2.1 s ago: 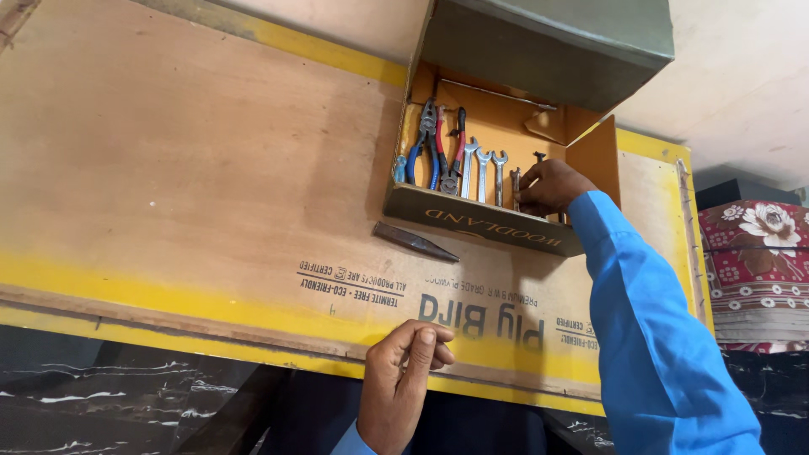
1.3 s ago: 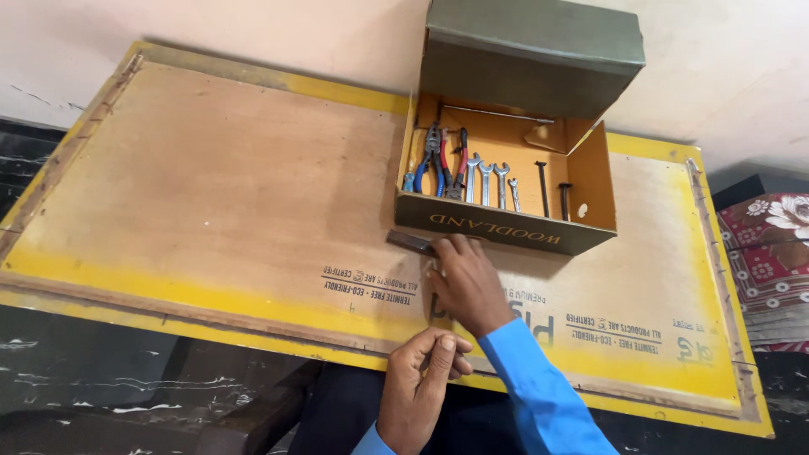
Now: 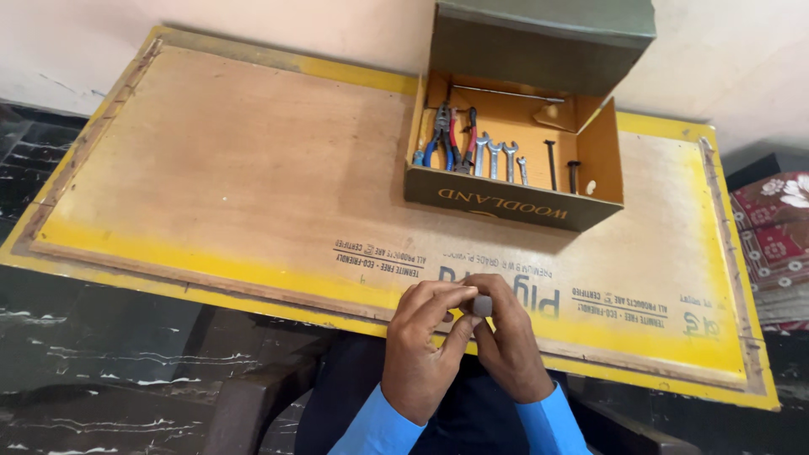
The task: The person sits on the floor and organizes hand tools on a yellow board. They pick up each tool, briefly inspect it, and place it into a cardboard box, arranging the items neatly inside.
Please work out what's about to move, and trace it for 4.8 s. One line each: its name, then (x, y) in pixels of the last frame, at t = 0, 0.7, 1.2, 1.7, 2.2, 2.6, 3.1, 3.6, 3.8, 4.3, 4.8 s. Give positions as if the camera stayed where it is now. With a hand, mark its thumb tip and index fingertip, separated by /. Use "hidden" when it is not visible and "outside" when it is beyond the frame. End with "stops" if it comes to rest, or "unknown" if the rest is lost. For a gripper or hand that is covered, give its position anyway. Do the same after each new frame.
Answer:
dark metal chisel: (482, 306) (480, 311) (466, 303) (471, 300) (476, 299) (469, 299) (477, 301) (457, 294) (456, 298) (461, 298) (473, 304)
left hand: (474, 316)/(471, 290) (430, 313)/(438, 261) (442, 294)/(438, 275) (436, 292)/(436, 280) (442, 296)/(442, 287) (418, 281)/(430, 290) (433, 286)/(454, 294) (432, 281)/(427, 275) (452, 292)/(440, 280) (473, 310)/(457, 278) (486, 317)/(459, 286)
right hand: (474, 317)/(466, 285) (479, 322)/(475, 295) (485, 324)/(490, 280) (517, 309)/(515, 290) (521, 298)/(521, 288) (501, 308)/(500, 288) (493, 308)/(506, 294) (494, 313)/(497, 300) (481, 321)/(484, 301) (462, 330)/(457, 300) (453, 331)/(455, 306)

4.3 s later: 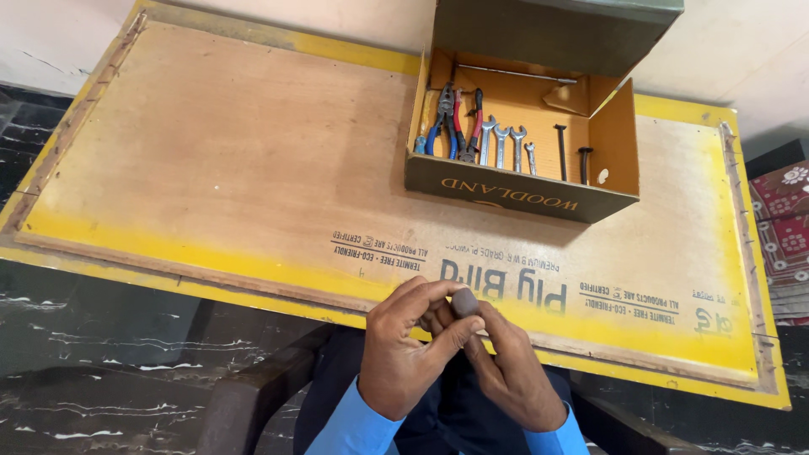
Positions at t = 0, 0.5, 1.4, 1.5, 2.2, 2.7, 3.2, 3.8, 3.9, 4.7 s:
dark metal chisel: (465, 305) (479, 312) (606, 151) (602, 123) (551, 153) stops
left hand: (479, 322)/(461, 287) (493, 331)/(464, 296) (484, 304)/(481, 308) (486, 307)/(482, 309) (478, 299)/(470, 310) (489, 306)/(481, 318) (466, 311)/(491, 256) (476, 184)/(484, 169) (482, 185)/(481, 166) (469, 186)/(458, 170)
right hand: (466, 336)/(460, 303) (456, 338)/(458, 310) (592, 155)/(593, 140) (588, 123)/(594, 114) (545, 161)/(558, 153) (538, 161)/(561, 154) (510, 265)/(529, 263) (548, 205)/(569, 157) (547, 206)/(568, 166) (536, 197)/(553, 186)

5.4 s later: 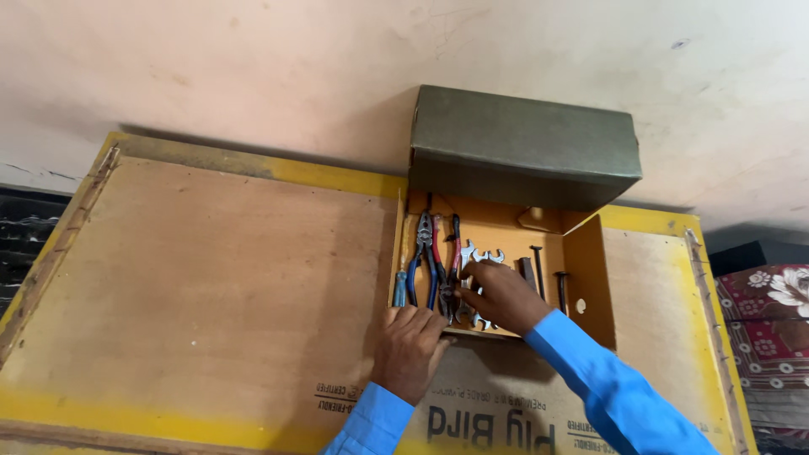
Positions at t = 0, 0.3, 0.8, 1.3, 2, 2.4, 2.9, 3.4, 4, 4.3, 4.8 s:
red-handled pliers: (449, 265) (446, 268) (450, 253) (477, 252) (525, 419) (467, 390) (479, 391) stops
silver open-end wrench: (483, 258) (483, 258) (483, 258) (483, 258) (483, 258) (483, 258) (483, 258) (483, 258) (487, 274) (521, 266) (474, 379)
right hand: (457, 292)/(464, 280) (438, 307)/(453, 257) (443, 278)/(452, 263) (476, 254)/(470, 244) (554, 453)/(529, 400) (509, 402)/(481, 370) (525, 345)/(525, 332) (479, 299)/(498, 287) (486, 289)/(493, 281) (523, 278)/(527, 275) (496, 386)/(493, 370)

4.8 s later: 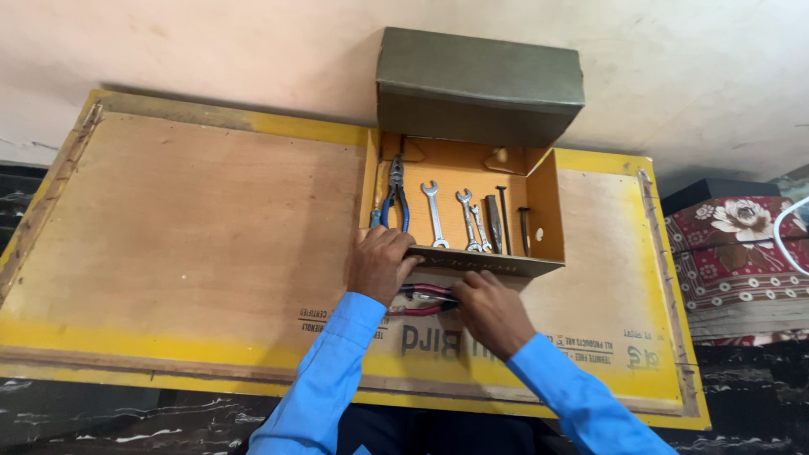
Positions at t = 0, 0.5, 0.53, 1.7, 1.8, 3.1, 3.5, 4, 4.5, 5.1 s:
silver open-end wrench: (468, 221) (468, 221) (468, 221) (468, 221) (468, 221) (467, 210) (455, 222) (487, 194) (432, 290) (435, 279)
long black nail: (504, 220) (504, 220) (504, 220) (459, 294) (456, 299) (423, 303) stops
right hand: (461, 303)/(458, 290) (511, 242)/(510, 236) (514, 235)/(514, 228) (495, 280)/(502, 274) (472, 311)/(475, 303) (466, 240)/(478, 228) (467, 240)/(477, 228) (493, 220)/(498, 217) (448, 306)/(444, 297) (507, 253)/(513, 248)

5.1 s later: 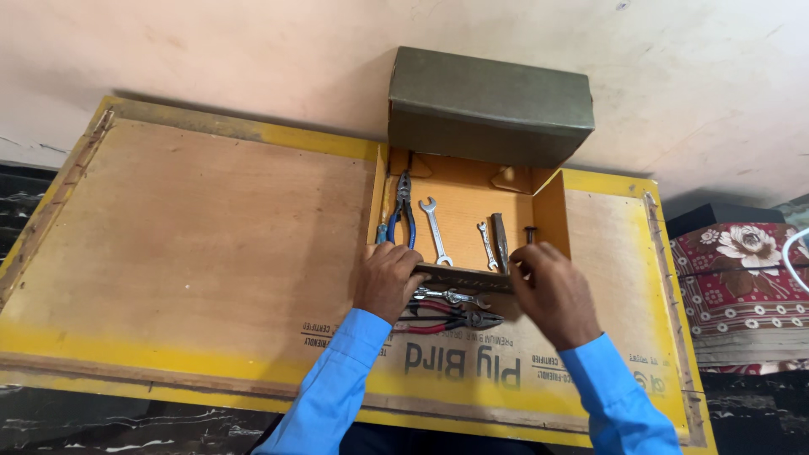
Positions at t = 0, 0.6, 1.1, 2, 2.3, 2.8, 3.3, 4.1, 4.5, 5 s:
short dark bolt: (531, 236) (531, 236) hidden hidden (436, 362) (448, 366) (472, 378) (448, 300) (440, 297) (440, 297)
right hand: (511, 268)/(517, 264) (546, 220)/(545, 210) (525, 242)/(526, 241) (509, 312)/(502, 291) (444, 365)/(440, 352) (506, 268)/(510, 263) (489, 410)/(470, 389) (459, 313)/(458, 300) (510, 278)/(511, 269) (490, 259)/(496, 241)

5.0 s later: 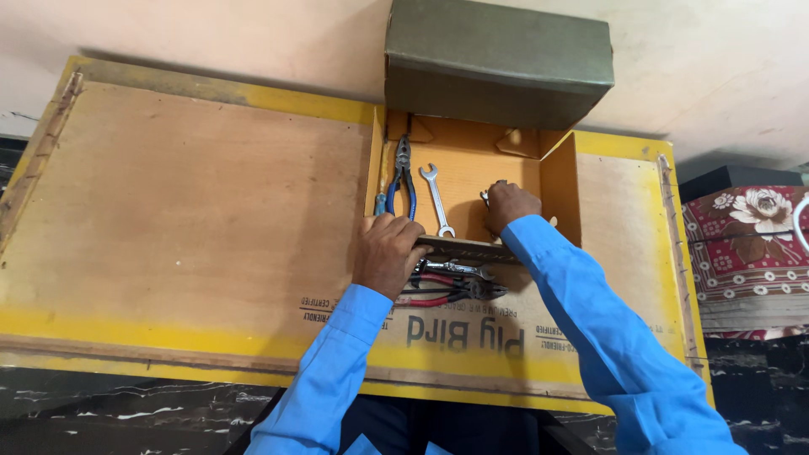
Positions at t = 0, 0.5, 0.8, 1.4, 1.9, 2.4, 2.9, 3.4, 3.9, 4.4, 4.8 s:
small silver wrench: (488, 206) (479, 218) (501, 183) (450, 267) (451, 268) (451, 268) (451, 268) hidden hidden hidden hidden
dark metal chisel: (507, 208) (507, 208) (507, 208) (507, 208) (507, 209) (522, 193) (452, 334) (447, 316) stops
blue-handled pliers: (402, 177) (402, 177) (402, 177) (402, 177) (402, 177) (402, 177) (402, 177) (402, 177) (399, 168) (404, 171) (417, 163)
right hand: (492, 228)/(499, 209) (477, 232)/(483, 217) (500, 199)/(507, 184) (466, 283)/(464, 271) (500, 211)/(520, 195) (511, 189)/(527, 174) (454, 358)/(441, 340) (470, 249)/(469, 237) (384, 207)/(400, 166) (391, 211)/(410, 162) (402, 175)/(428, 162)

